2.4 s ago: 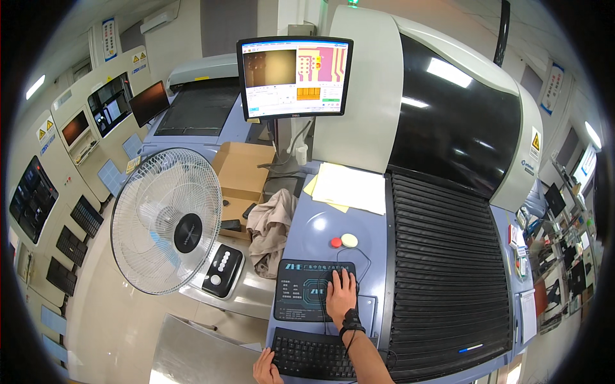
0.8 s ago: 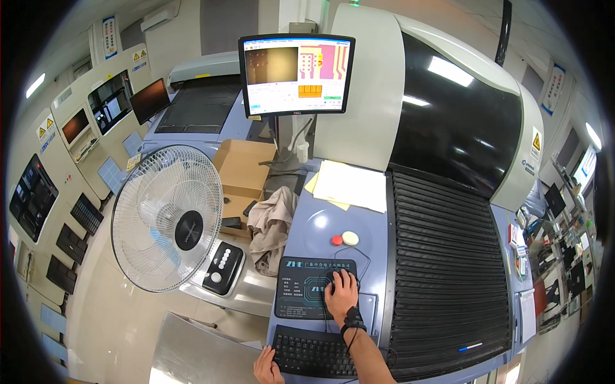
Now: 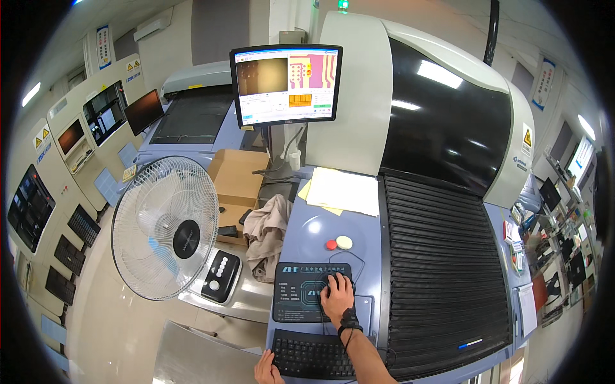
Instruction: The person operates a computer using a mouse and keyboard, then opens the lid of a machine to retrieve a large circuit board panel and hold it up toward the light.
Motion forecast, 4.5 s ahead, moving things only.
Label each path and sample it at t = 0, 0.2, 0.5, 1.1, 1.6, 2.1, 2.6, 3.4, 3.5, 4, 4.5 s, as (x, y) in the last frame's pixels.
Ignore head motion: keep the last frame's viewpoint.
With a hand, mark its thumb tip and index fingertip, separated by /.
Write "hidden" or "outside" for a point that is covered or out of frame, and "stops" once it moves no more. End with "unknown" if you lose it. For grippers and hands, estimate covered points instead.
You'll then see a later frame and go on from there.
left hand: (275, 365)/(272, 354) (274, 365)/(271, 353) (275, 364)/(272, 352) (290, 362)/(282, 346) (294, 363)/(289, 347) (292, 362)/(290, 348) (290, 361)/(288, 348) (288, 362)/(281, 347) (287, 361)/(281, 347) (286, 361)/(280, 348) (293, 363)/(291, 349)

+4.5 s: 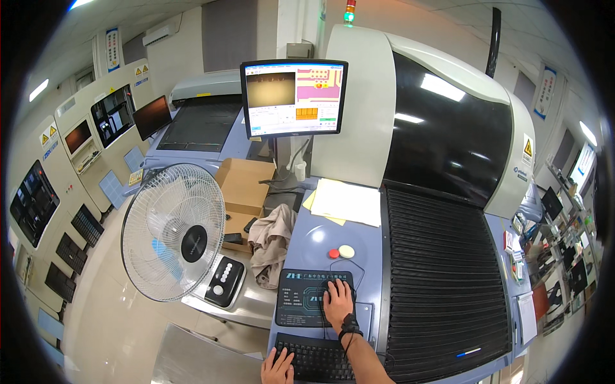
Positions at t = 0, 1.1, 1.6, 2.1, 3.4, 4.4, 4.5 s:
right hand: (327, 293)/(330, 283) (328, 292)/(331, 284) (328, 295)/(331, 285) (327, 295)/(331, 285) (378, 323)/(385, 313) (329, 294)/(330, 284) (329, 294)/(330, 284)

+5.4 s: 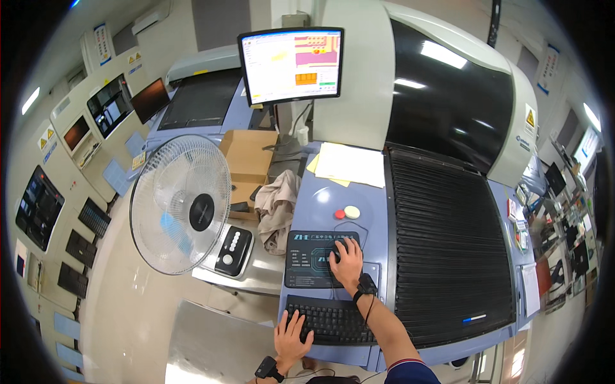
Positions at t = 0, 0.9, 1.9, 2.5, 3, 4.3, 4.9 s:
left hand: (311, 333)/(304, 318) (297, 330)/(285, 316) (285, 340)/(261, 320) (282, 339)/(258, 319) unknown
right hand: (336, 252)/(338, 242) outside (427, 370)/(428, 369) (429, 373)/(431, 370) (426, 370)/(427, 366) (515, 377)/(507, 381) (512, 363)/(516, 363)

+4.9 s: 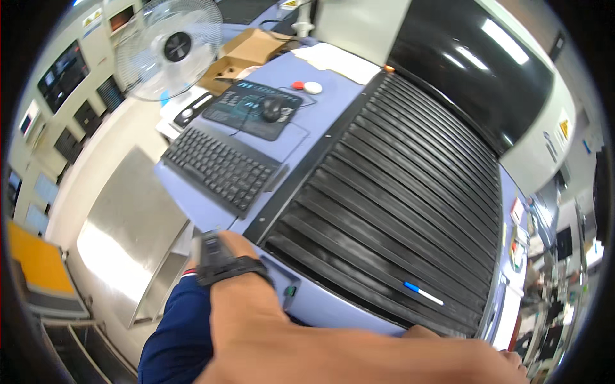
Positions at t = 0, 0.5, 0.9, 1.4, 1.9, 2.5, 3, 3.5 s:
right hand: outside outside outside (490, 353)/(478, 378) outside (513, 373)/outside outside outside

